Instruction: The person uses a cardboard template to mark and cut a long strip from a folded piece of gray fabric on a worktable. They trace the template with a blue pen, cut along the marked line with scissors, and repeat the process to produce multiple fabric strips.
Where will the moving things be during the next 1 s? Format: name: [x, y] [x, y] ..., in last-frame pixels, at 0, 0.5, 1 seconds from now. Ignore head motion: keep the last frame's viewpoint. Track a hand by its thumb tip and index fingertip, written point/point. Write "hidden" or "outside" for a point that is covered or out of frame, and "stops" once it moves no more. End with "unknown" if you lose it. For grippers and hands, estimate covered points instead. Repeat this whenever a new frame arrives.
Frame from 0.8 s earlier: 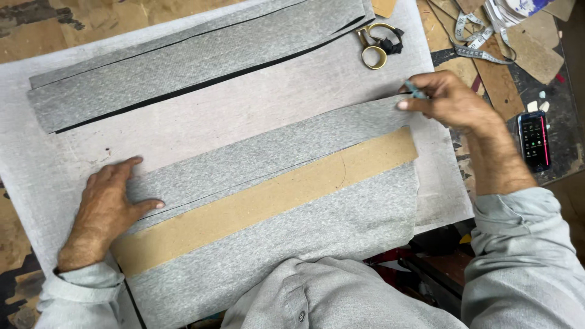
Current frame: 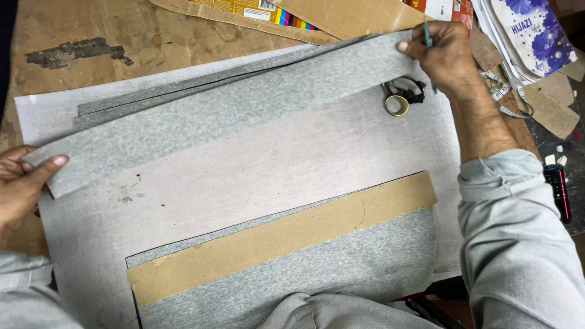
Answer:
long cardboard template: [285, 238] [288, 240] [267, 191]
blue pen: [427, 35] [463, 157] [442, 159]
left hand: [74, 148]/[71, 142] [173, 306]/[160, 256] [150, 268]/[120, 236]
right hand: [395, 41]/[401, 44] [445, 166]/[453, 163] [424, 164]/[424, 153]

